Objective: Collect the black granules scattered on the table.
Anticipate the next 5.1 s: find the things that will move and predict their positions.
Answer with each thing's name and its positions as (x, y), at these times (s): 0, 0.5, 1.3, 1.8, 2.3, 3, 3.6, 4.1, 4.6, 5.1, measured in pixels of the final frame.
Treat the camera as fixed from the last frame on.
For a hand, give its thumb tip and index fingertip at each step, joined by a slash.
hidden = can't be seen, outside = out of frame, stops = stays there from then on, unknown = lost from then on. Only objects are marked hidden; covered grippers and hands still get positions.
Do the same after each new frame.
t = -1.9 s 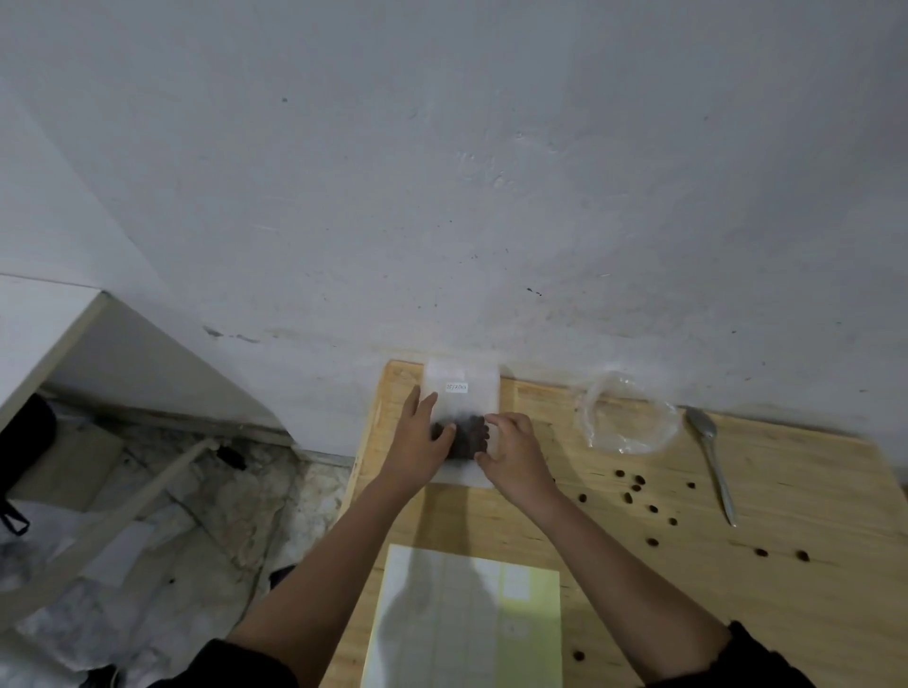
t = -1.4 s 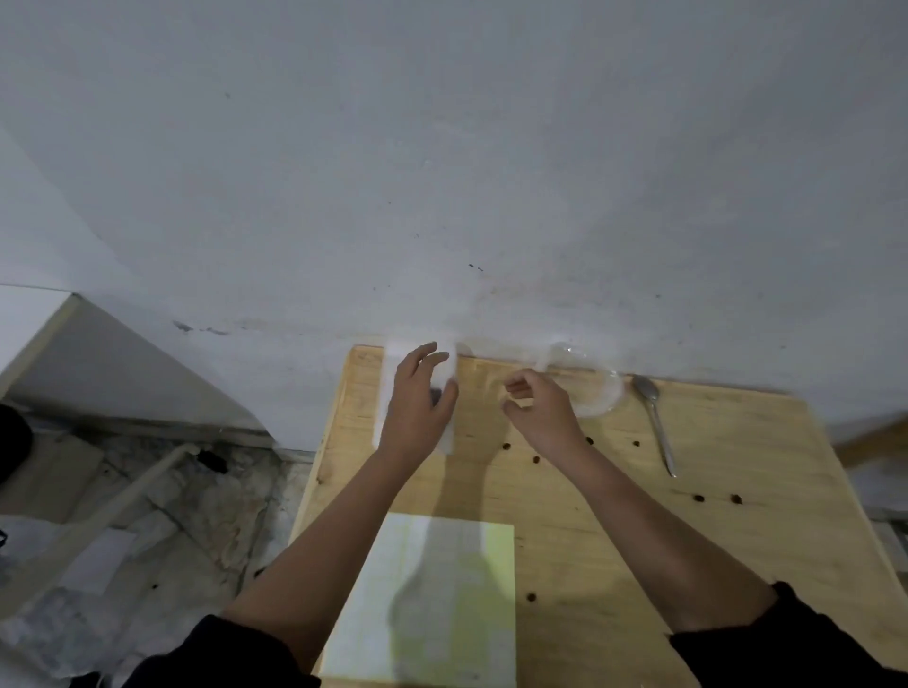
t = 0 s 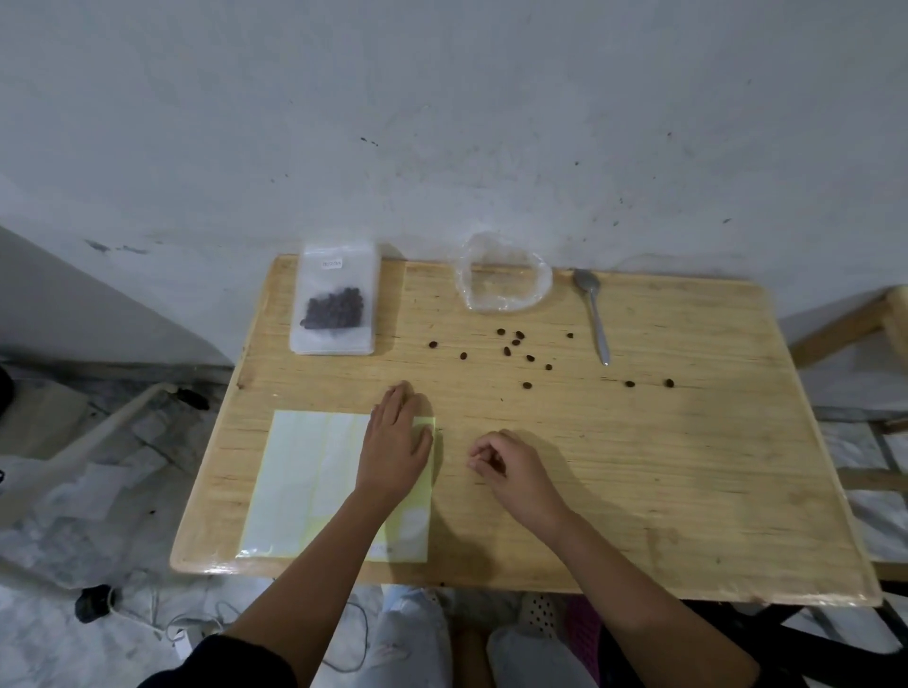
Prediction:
left hand: (424, 427)/(419, 396) (460, 387)/(409, 347) (458, 397)/(414, 356) (475, 401)/(417, 342) (473, 401)/(417, 343) (468, 405)/(416, 345) stops
right hand: (471, 460)/(469, 459) (525, 387)/(526, 371) (524, 380)/(509, 386) (457, 359)/(459, 346) (475, 337)/(475, 345) (426, 350)/(432, 344) (455, 367)/(458, 370) (479, 349)/(469, 354) (492, 365)/(486, 360) (500, 366)/(494, 365)

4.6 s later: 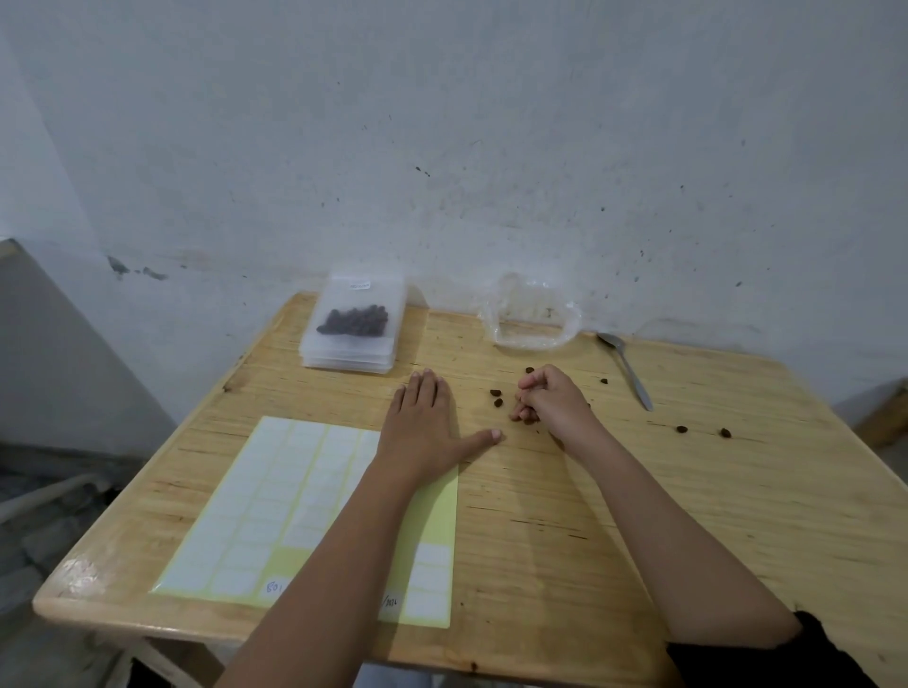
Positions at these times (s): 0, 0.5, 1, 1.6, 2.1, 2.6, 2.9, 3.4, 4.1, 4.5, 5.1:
left hand: (501, 430)/(440, 367) (499, 431)/(440, 369) (502, 435)/(441, 371) (508, 441)/(444, 373) (509, 439)/(433, 368) (507, 441)/(434, 370) (502, 441)/(435, 371) (514, 433)/(453, 372) (550, 413)/(489, 359) stops
right hand: (523, 394)/(517, 387) (535, 389)/(530, 383) (489, 401)/(493, 391) (507, 383)/(504, 386) (448, 385)/(446, 375) (454, 381)/(462, 384) (452, 378)/(458, 385) (543, 365)/(533, 377) (572, 365)/(568, 377) (550, 368)/(544, 360) (539, 363)/(541, 367)

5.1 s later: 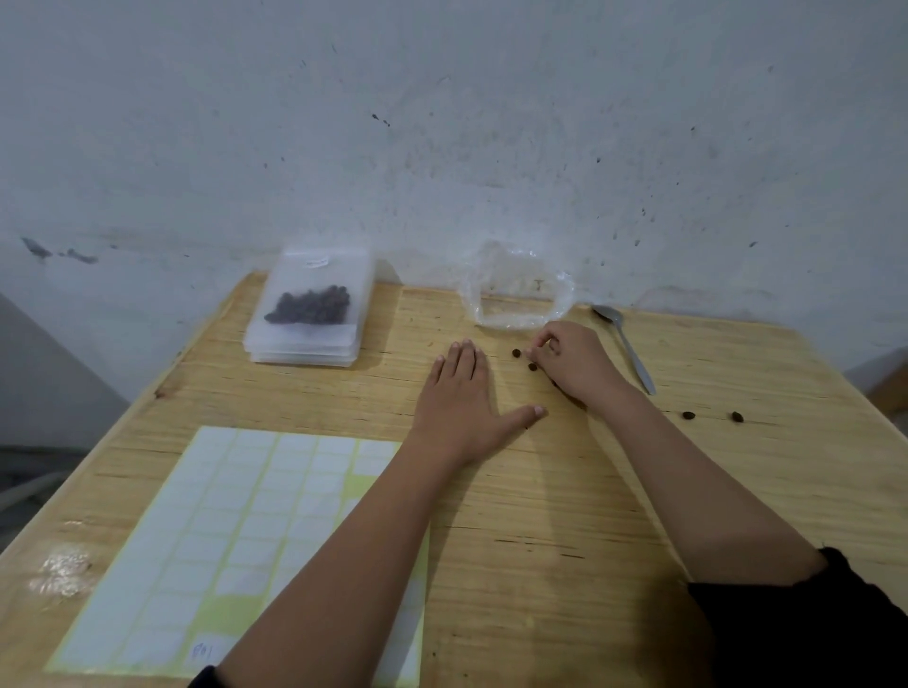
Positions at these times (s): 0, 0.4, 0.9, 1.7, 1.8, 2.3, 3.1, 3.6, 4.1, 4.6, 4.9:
left hand: (540, 403)/(476, 339) (541, 404)/(478, 339) (540, 404)/(478, 339) (536, 408)/(478, 340) (535, 408)/(478, 341) (536, 409)/(477, 341) (536, 411)/(478, 344) (538, 424)/(478, 345) (530, 435)/(468, 352) (517, 445)/(458, 361) (515, 443)/(457, 361)
right hand: (528, 345)/(530, 349) (571, 352)/(548, 353) (525, 359)/(525, 360) (517, 342)/(511, 358) (507, 353)/(507, 362) (522, 350)/(527, 362) (585, 375)/(597, 385) (527, 384)/(528, 376) (541, 364)/(537, 373) (476, 383)/(489, 385) (470, 390)/(482, 394)

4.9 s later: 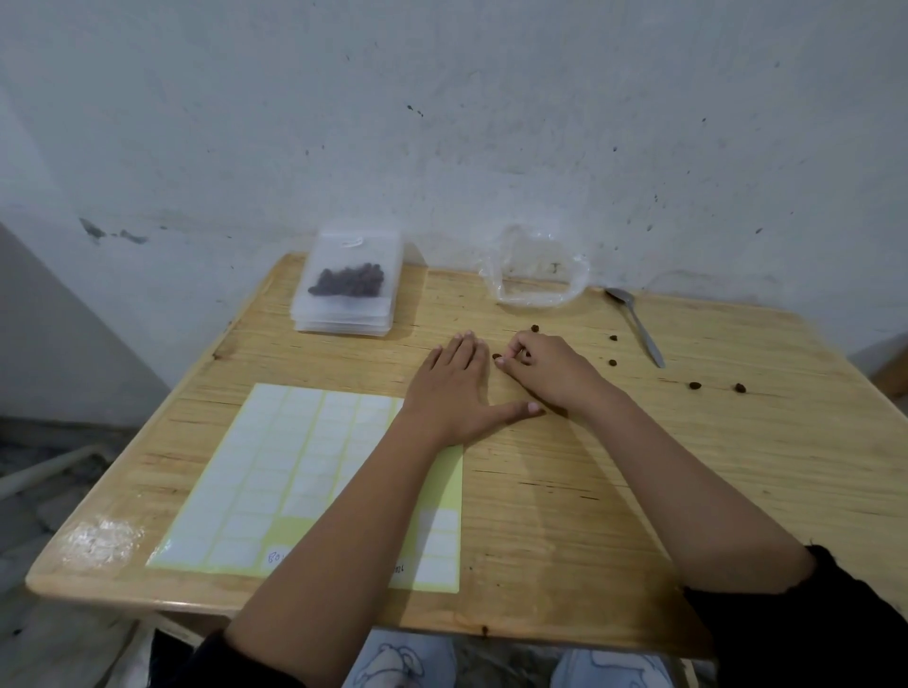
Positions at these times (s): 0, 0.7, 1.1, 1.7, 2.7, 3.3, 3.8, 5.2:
left hand: (536, 404)/(481, 333) (538, 404)/(481, 333) (558, 395)/(494, 319) (560, 392)/(495, 318) (618, 395)/(551, 329) (617, 399)/(550, 330) (620, 399)/(552, 329) (638, 386)/(566, 322)
right hand: (494, 358)/(504, 363) (516, 347)/(520, 352) (569, 336)/(553, 340) (530, 322)/(533, 321) (617, 343)/(620, 367) (609, 353)/(614, 360) (631, 351)/(629, 355) (619, 327)/(614, 335)

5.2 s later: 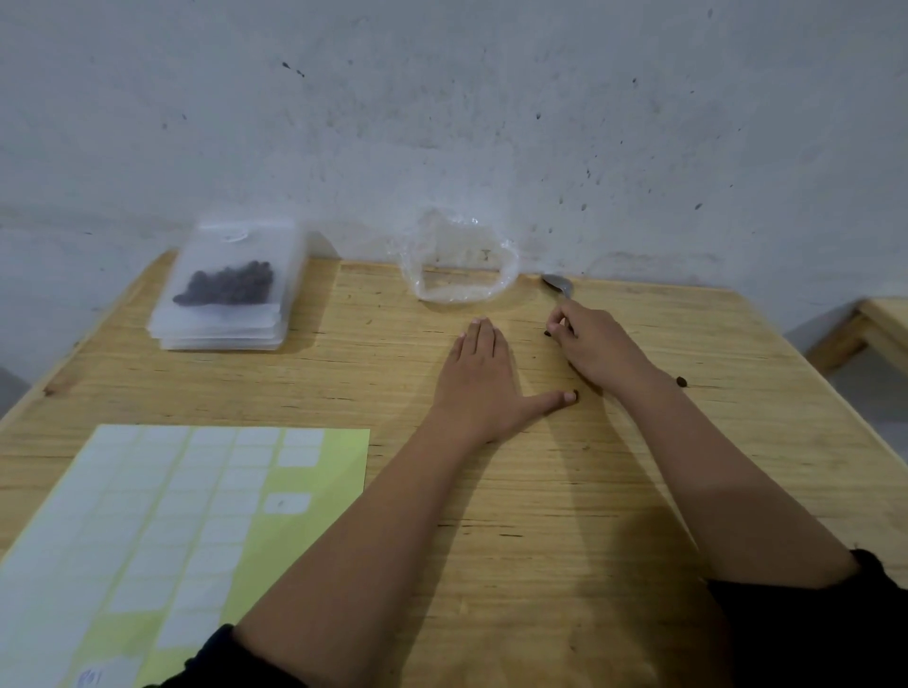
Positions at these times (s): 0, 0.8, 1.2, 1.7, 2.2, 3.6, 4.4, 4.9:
black granule: (681, 382) hidden hidden hidden hidden hidden hidden (635, 379)
left hand: (571, 391)/(495, 319) (569, 403)/(497, 330) (566, 419)/(498, 346) (569, 422)/(501, 347) (577, 420)/(518, 350) (628, 419)/(569, 356) (585, 446)/(547, 381) (584, 445)/(547, 381)
right hand: (553, 321)/(549, 330) (625, 362)/(625, 368) (631, 370)/(646, 399) (593, 386)/(596, 378) (644, 377)/(640, 390) (698, 368)/(688, 387) (640, 360)/(643, 397) (635, 377)/(637, 375)

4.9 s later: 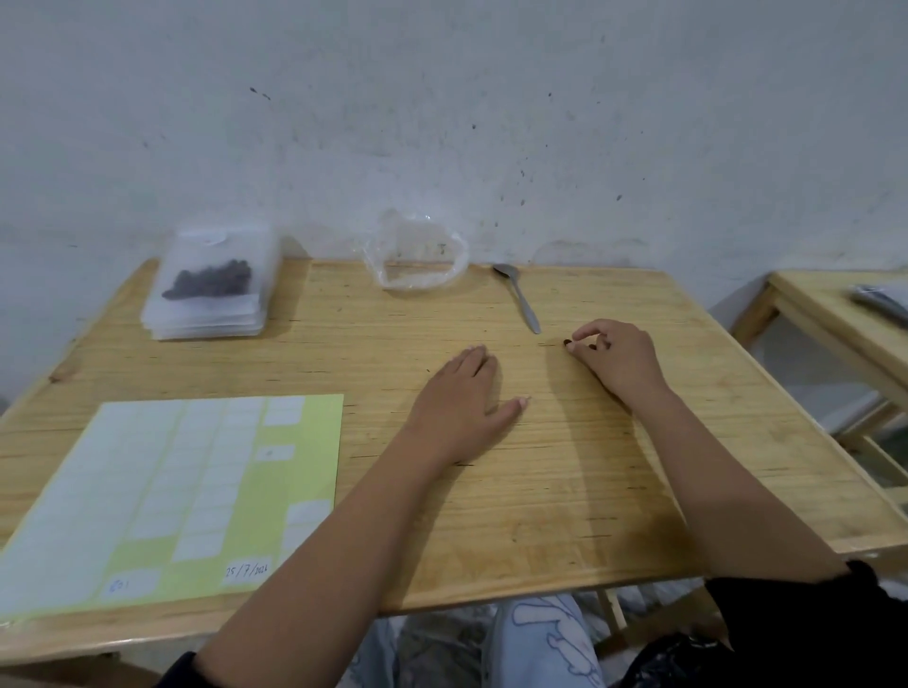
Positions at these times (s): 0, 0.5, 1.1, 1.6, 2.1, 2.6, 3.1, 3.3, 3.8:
open clear plastic bag: (416, 252) (416, 252) (416, 252) (421, 251) (533, 210) outside outside outside outside
left hand: (524, 394)/(494, 347) (523, 394)/(494, 347) (467, 314)/(460, 306) (393, 262)/(389, 247) (487, 233)/(484, 210) outside outside outside outside
right hand: (569, 340)/(572, 340) (558, 335)/(556, 338) (546, 316)/(543, 324) (523, 303)/(520, 311) (641, 290)/(639, 299) outside outside outside outside

